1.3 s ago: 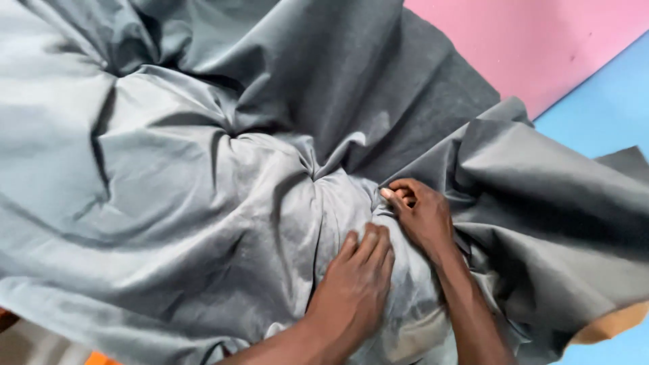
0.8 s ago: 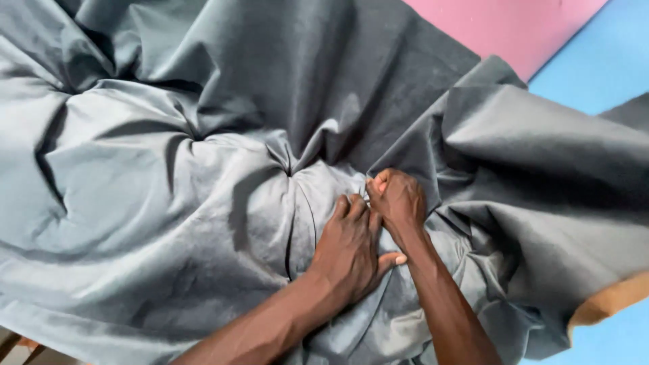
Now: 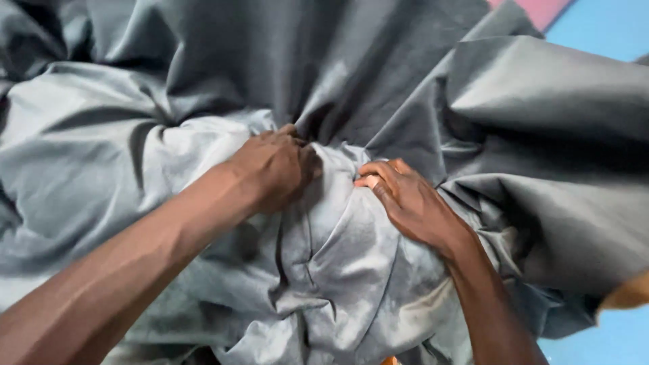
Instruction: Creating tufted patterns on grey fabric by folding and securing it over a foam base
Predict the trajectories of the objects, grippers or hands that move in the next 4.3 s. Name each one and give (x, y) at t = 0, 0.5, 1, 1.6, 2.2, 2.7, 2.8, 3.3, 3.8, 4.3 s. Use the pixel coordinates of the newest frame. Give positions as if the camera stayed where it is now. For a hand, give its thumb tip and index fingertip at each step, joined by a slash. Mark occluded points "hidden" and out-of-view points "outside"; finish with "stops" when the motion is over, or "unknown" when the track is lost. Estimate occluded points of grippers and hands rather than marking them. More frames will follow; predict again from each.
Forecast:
grey velvet fabric: (330, 167) (336, 157) (344, 154) (341, 153) (354, 165) (356, 170) (356, 165) (340, 156) (330, 163) (333, 162)
left hand: (322, 161)/(311, 176) (377, 218)/(383, 213) (376, 201)/(373, 208) (367, 194)/(368, 200) (402, 262)/(394, 256) (419, 255)/(400, 258) (426, 243)/(409, 248) (371, 192)/(376, 197) (378, 224)/(355, 193) (394, 265)/(369, 194)
right hand: (373, 181)/(357, 172) (389, 291)/(388, 282) (386, 306)/(390, 286) (431, 318)/(404, 314) (398, 304)/(401, 295) (405, 316)/(402, 304) (413, 310)/(401, 307) (373, 309)/(387, 279) (368, 318)/(382, 282) (439, 288)/(429, 255)

